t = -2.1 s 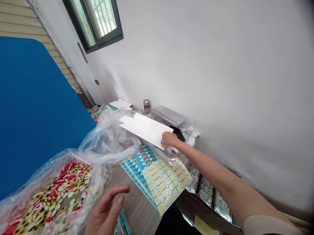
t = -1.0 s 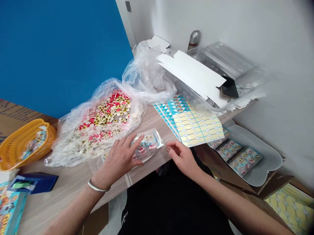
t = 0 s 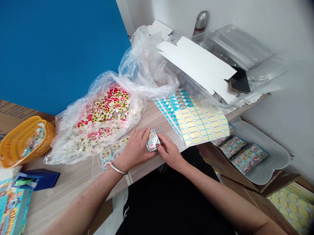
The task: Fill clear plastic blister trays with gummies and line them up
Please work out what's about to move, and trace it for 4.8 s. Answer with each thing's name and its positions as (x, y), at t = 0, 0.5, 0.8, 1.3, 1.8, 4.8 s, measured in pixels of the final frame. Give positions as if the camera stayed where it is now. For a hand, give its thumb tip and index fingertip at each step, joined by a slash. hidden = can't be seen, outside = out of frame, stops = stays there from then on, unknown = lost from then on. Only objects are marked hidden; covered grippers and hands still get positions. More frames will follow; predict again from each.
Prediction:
right hand: (158, 145)/(154, 134) (158, 145)/(151, 131) (156, 145)/(152, 129) (155, 149)/(153, 130) (154, 152)/(153, 132) (42, 185)/(44, 184)

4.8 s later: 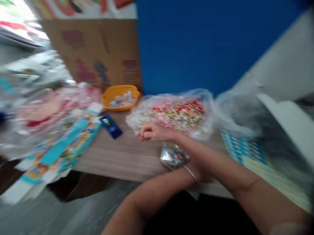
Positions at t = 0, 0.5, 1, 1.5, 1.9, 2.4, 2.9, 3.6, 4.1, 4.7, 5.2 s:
plastic-wrapped pack of gummy blister trays: hidden (193, 158) (196, 157) (195, 158) (192, 158) (194, 158) (201, 157) stops
right hand: (144, 137)/(146, 137) (239, 172)/(240, 173) (231, 170)/(232, 170) (226, 170)/(228, 171) (224, 167)/(219, 165) (221, 177)/(222, 149) (231, 167)/(220, 144) (220, 167)/(219, 156) (221, 168)/(217, 158) stops

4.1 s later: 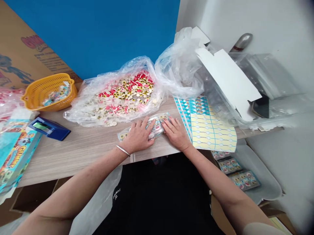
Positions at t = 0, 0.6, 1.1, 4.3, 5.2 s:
plastic-wrapped pack of gummy blister trays: (145, 130) (145, 130) (145, 129) (133, 133) (145, 130)
left hand: (153, 138)/(155, 120) (147, 142)/(152, 124) (146, 143)/(153, 126) (151, 139)/(154, 128) (153, 139)/(158, 127)
right hand: (166, 131)/(161, 125) (165, 132)/(160, 125) (164, 133)/(161, 125) (94, 124)/(100, 125) (163, 130)/(167, 136)

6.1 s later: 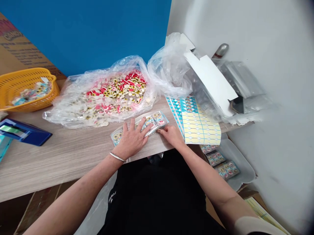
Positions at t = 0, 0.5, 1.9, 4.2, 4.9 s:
plastic-wrapped pack of gummy blister trays: (140, 129) (137, 129) (139, 129) (141, 124) (142, 123)
left hand: (148, 137)/(153, 125) (148, 137)/(152, 125) (132, 149)/(132, 130) (127, 156)/(138, 142) (137, 143)/(139, 130)
right hand: (158, 130)/(164, 136) (153, 124)/(148, 117) (155, 122)/(150, 116) (35, 142)/(40, 145) (59, 143)/(60, 144)

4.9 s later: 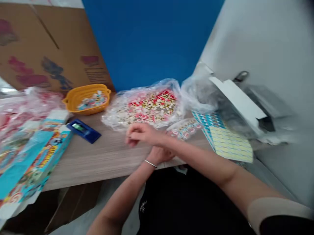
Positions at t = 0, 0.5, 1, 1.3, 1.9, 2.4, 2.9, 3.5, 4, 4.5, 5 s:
plastic-wrapped pack of gummy blister trays: (181, 131) (185, 133) (184, 133) (183, 133) (183, 137) (180, 145) (168, 132) stops
left hand: (176, 150)/(177, 138) (176, 149)/(181, 136) (175, 149)/(182, 142) (175, 149)/(182, 142) (173, 150)/(183, 146) (175, 130)/(183, 129) (182, 142)/(182, 127) (180, 140)/(182, 128) (183, 140)/(187, 129) (185, 141)/(186, 129) (184, 140)/(189, 130)
right hand: (130, 138)/(131, 139) (188, 147)/(191, 151) (183, 146)/(185, 150) (179, 147)/(181, 151) (196, 122)/(197, 126) (187, 155)/(187, 161) (159, 154)/(158, 152) (190, 140)/(190, 131) (190, 140)/(187, 133) (190, 141)/(186, 135) (192, 137)/(190, 131)

